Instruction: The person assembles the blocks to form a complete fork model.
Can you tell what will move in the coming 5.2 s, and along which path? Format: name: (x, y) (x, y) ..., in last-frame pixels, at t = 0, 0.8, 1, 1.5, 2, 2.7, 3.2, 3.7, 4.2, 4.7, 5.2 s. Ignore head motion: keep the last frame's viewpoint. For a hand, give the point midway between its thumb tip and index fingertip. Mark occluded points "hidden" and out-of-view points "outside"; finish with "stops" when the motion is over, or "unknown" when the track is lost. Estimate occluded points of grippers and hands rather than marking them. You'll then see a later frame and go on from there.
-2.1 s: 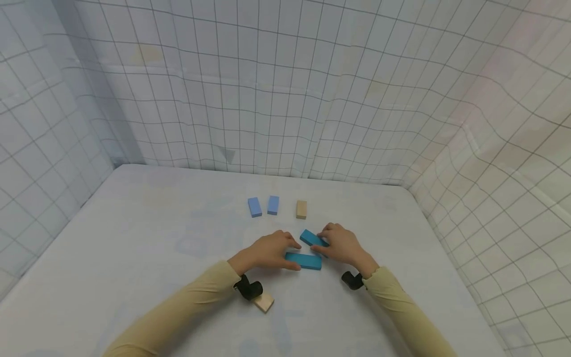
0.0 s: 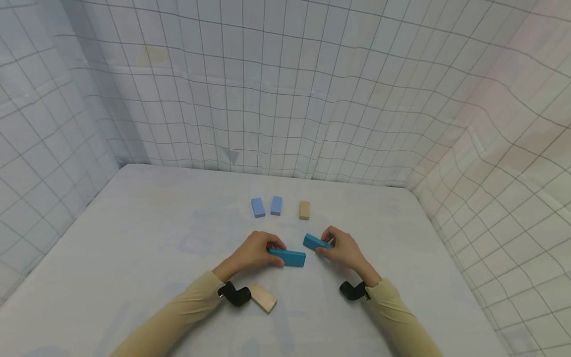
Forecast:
long teal block: (287, 258) (273, 238) (271, 233) (274, 227) (275, 233) (271, 244) (270, 248) (270, 250) (272, 251) stops
long teal block: (319, 245) (314, 247) (313, 249) (314, 250) (313, 246) (310, 240) (312, 238) (310, 237) (306, 234) (297, 225) (286, 220)
left hand: (277, 257) (262, 238) (260, 233) (263, 228) (263, 233) (262, 246) (261, 250) (260, 252) (261, 253) (264, 249) (265, 248)
right hand: (311, 246) (304, 245) (303, 246) (304, 247) (303, 243) (301, 236) (302, 234) (301, 234) (297, 231) (288, 221) (277, 215)

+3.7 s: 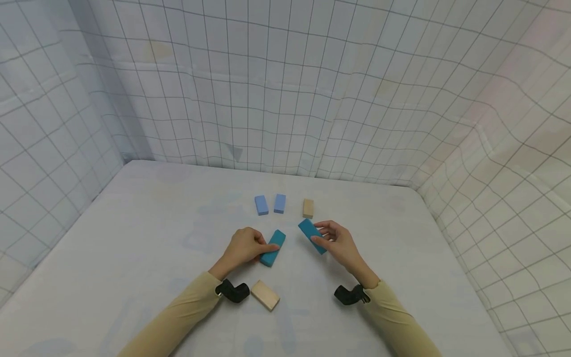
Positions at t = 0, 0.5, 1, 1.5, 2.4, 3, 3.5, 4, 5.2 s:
long teal block: (313, 236) (310, 233) (301, 223) (289, 218) (281, 224) stops
right hand: (304, 232) (300, 229) (291, 219) (281, 213) (271, 218) (274, 220) (280, 226) stops

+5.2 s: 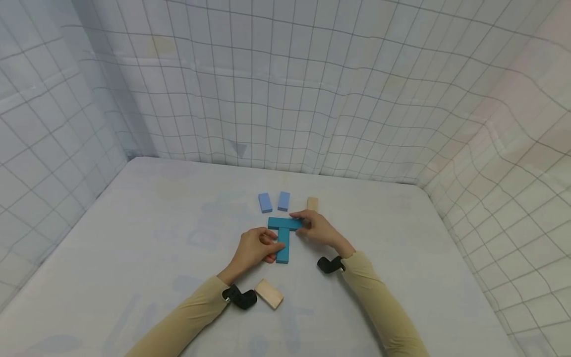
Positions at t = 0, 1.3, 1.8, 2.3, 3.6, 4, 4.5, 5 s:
larger natural wood block: (269, 294) (269, 294) (269, 294) (281, 288) (283, 279) (282, 278) stops
right hand: (284, 223) (278, 272) (265, 297) (275, 293) (277, 284) (274, 284) stops

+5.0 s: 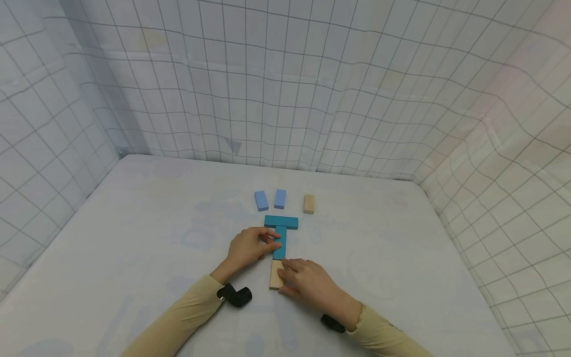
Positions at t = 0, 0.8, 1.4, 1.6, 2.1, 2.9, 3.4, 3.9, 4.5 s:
left hand: (271, 241) (272, 241) (272, 245) (273, 246) (274, 250) (275, 254) stops
right hand: (270, 281) (270, 280) (270, 281) (270, 281) (272, 281) (277, 286) (287, 261) (296, 224) (299, 212)

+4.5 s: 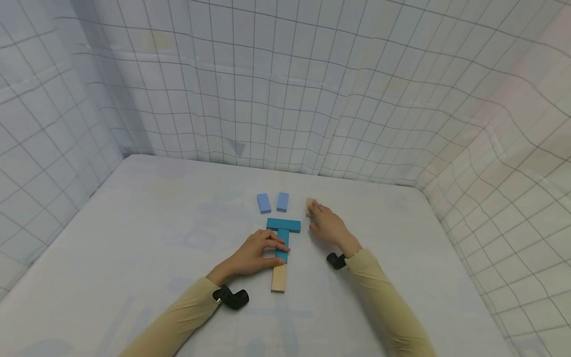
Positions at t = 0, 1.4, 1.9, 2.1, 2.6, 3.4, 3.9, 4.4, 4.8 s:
small natural wood block: (311, 207) (302, 209) (299, 210) stops
right hand: (302, 215) (292, 218) stops

